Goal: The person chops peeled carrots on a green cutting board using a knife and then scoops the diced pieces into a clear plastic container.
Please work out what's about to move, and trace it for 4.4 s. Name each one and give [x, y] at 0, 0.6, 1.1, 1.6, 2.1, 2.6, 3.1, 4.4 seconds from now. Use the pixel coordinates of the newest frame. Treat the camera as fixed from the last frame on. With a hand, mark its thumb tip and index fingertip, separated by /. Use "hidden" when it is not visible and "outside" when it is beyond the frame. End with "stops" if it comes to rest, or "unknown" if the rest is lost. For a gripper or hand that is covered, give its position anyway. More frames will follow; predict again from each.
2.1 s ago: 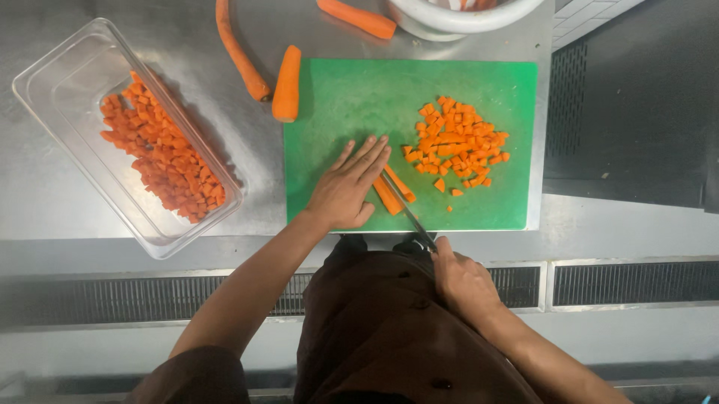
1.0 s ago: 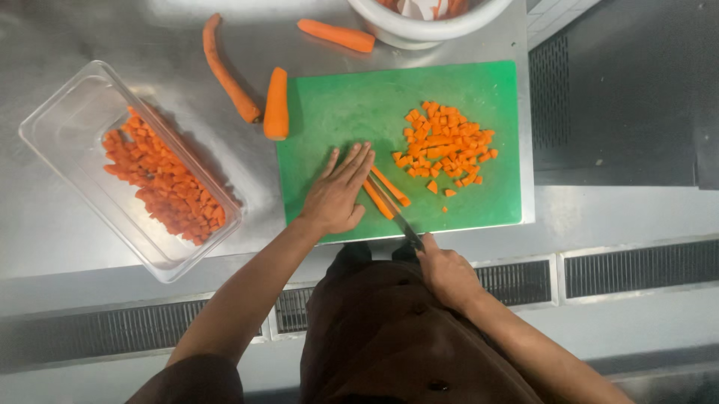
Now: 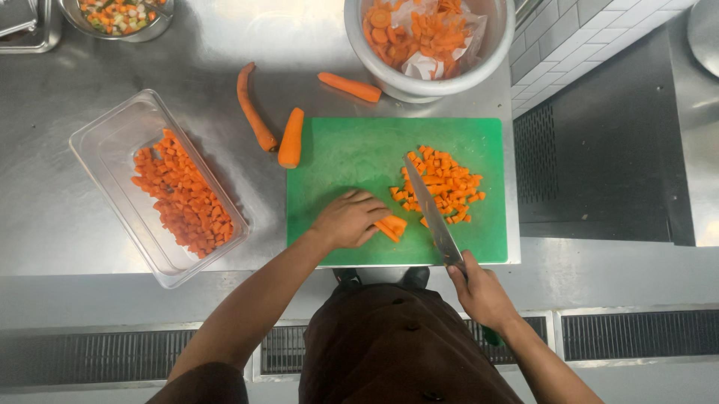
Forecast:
green-handled chef's knife: [439, 229] [424, 240] [399, 228] [390, 207] [385, 206] [377, 202] [363, 204] [358, 207]
bunch of carrot sticks: [385, 224] [366, 215] [361, 217] [370, 210] [372, 210] [372, 211] [358, 218] [364, 217]
left hand: [374, 233]/[388, 213] [365, 229]/[358, 206] [359, 232]/[354, 211] [367, 227]/[365, 205] [371, 228]/[369, 205] [372, 226]/[372, 204] [352, 235]/[352, 216] [360, 230]/[359, 215]
right hand: [450, 268]/[457, 262] [447, 278]/[454, 269] [428, 263]/[434, 256] [422, 242]/[428, 234] [411, 238]/[417, 228] [403, 236]/[413, 229] [398, 235]/[404, 229] [389, 244]/[398, 236]

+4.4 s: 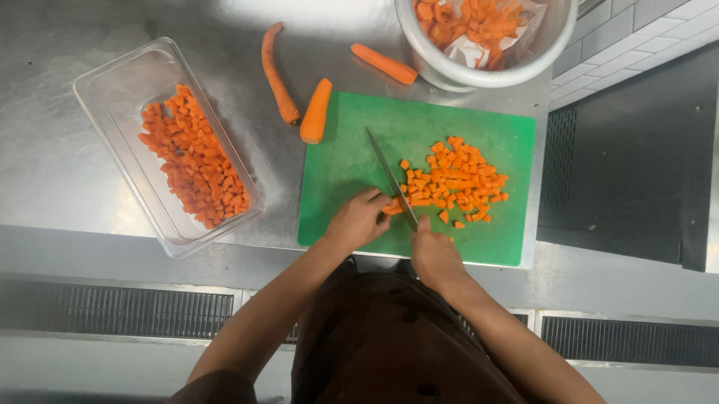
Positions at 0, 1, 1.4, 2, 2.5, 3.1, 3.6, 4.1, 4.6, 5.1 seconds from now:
green-handled chef's knife: [402, 199] [403, 201] [423, 186] [480, 181] [505, 135] [493, 126] stops
clear plastic container: [169, 148] [169, 148] [169, 148] [169, 148] [169, 148] [169, 148] [181, 221] [337, 283] [371, 270] [363, 262]
pile of diced carrot: [457, 181] [457, 181] [457, 181] [457, 181] [457, 181] [457, 181] [423, 172] [415, 176] [434, 180] [408, 170]
left hand: [386, 219]/[387, 204] [391, 215]/[388, 201] [424, 215]/[421, 188] [392, 203]/[377, 172] [438, 177]/[430, 139] [133, 165]/[121, 172] [188, 260]/[184, 257] [339, 306]/[335, 308] [379, 283]/[371, 287] [375, 280]/[374, 289]
right hand: [414, 237]/[423, 230] [414, 236]/[429, 228] [426, 239]/[452, 204] [486, 237]/[494, 210] [514, 172]/[518, 152] [463, 202]/[484, 154] [431, 197]/[450, 148] [423, 186]/[435, 155] [397, 265]/[393, 229] [413, 154]/[419, 119]

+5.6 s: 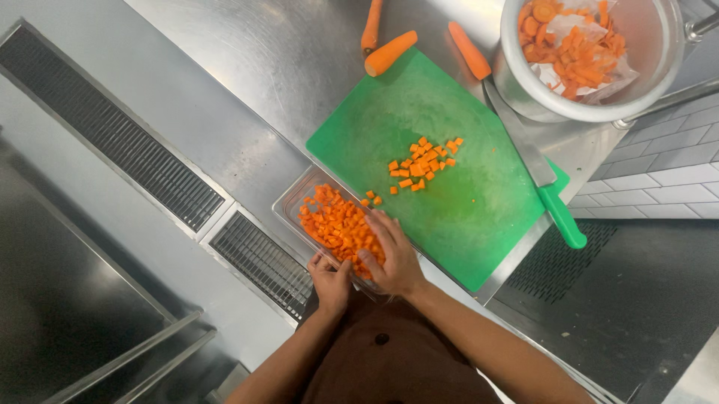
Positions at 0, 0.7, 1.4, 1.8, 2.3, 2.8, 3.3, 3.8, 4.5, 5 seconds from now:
green-handled chef's knife: [536, 165] [536, 165] [536, 165] [536, 165] [536, 165] [536, 165] [501, 168] [483, 253] [477, 232] [477, 236]
clear plastic container: [343, 230] [342, 230] [302, 237] [228, 87] [243, 38] stops
pile of diced carrot: [421, 163] [335, 219] hidden hidden hidden hidden hidden hidden hidden hidden
thick peeled carrot: [390, 54] [390, 54] [390, 54] [390, 54] [390, 54] [390, 54] hidden hidden [445, 188] [445, 188]
left hand: [348, 263]/[347, 272] [348, 256]/[344, 265] [279, 264]/[277, 267] [192, 108]/[193, 108] [340, 132]/[335, 106] [370, 125]/[358, 89] [487, 118]/[486, 93] [476, 118]/[481, 101] [421, 181]/[434, 176] [412, 179]/[435, 178]
right hand: [363, 249]/[376, 212] [341, 205]/[343, 182] [313, 249]/[296, 231] [478, 203]/[506, 184] [479, 228]/[526, 212] [514, 227]/[566, 218] [479, 210]/[494, 197] [454, 274]/[462, 264] [461, 292]/[478, 300] [463, 306]/[481, 309]

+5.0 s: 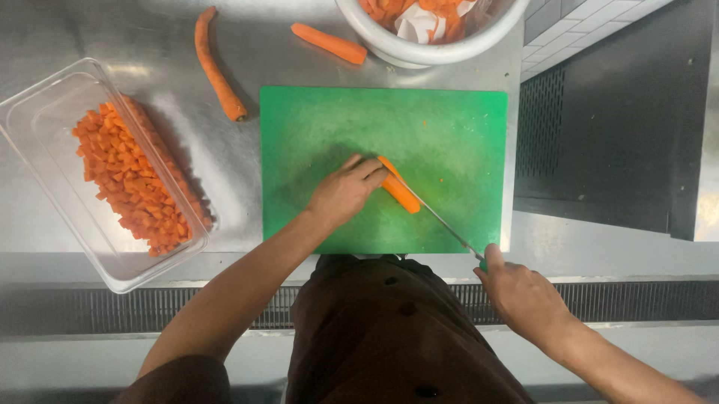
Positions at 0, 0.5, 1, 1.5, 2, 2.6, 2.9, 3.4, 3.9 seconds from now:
green-handled chef's knife: [452, 231] [446, 225] [439, 220] [444, 200] [444, 229] [427, 223] [424, 223] [432, 220] [446, 192]
thick peeled carrot: [398, 186] [401, 182] [411, 185] [412, 189] [407, 195] [398, 186] [399, 183] [421, 181] [394, 205]
short tapered carrot slice: hidden hidden hidden [416, 174] [416, 174] [416, 174] [416, 174] [416, 174] [443, 156]
left hand: [365, 187]/[384, 173] [371, 187]/[385, 175] [381, 188]/[389, 177] [379, 191]/[389, 184] [377, 191]/[388, 183] [375, 190]/[390, 177] [413, 162]/[417, 127] [433, 166]/[442, 126] [375, 214]/[381, 194]
right hand: [479, 273]/[496, 263] [470, 267]/[486, 254] [457, 260]/[471, 250] [465, 247]/[480, 240] [471, 280]/[485, 266] [452, 269]/[467, 258] [443, 268]/[458, 254] [439, 248]/[455, 241] [458, 237]/[473, 222]

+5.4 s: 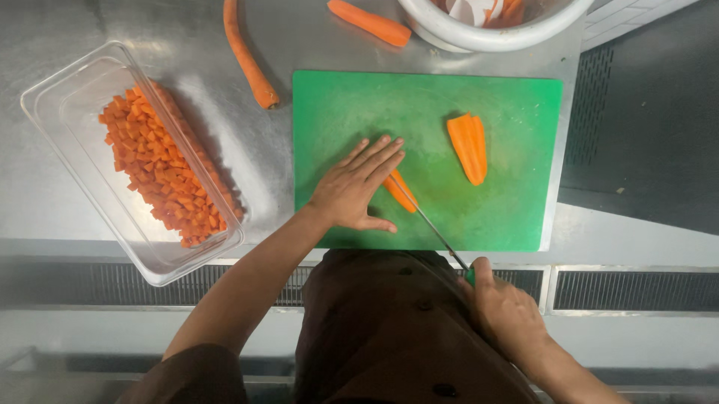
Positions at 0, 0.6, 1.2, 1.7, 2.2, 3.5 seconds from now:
green-handled chef's knife: [442, 239] [438, 224] [531, 218] [526, 222] [488, 225] [459, 214]
thick peeled carrot: [397, 189] [410, 186] [396, 203] [400, 212] stops
long flat carrot slice: [464, 149] [464, 149] [464, 149] [466, 158] [432, 166] [428, 168]
left hand: [394, 234]/[399, 152] [409, 225]/[406, 140] [370, 201]/[384, 182] [459, 152]/[454, 129] [413, 150]/[429, 113] [401, 184]/[430, 125]
right hand: [463, 285]/[482, 275] [457, 263]/[469, 246] [529, 267]/[541, 261] [528, 272]/[538, 264] [507, 265]/[526, 260] [479, 245]/[495, 236]

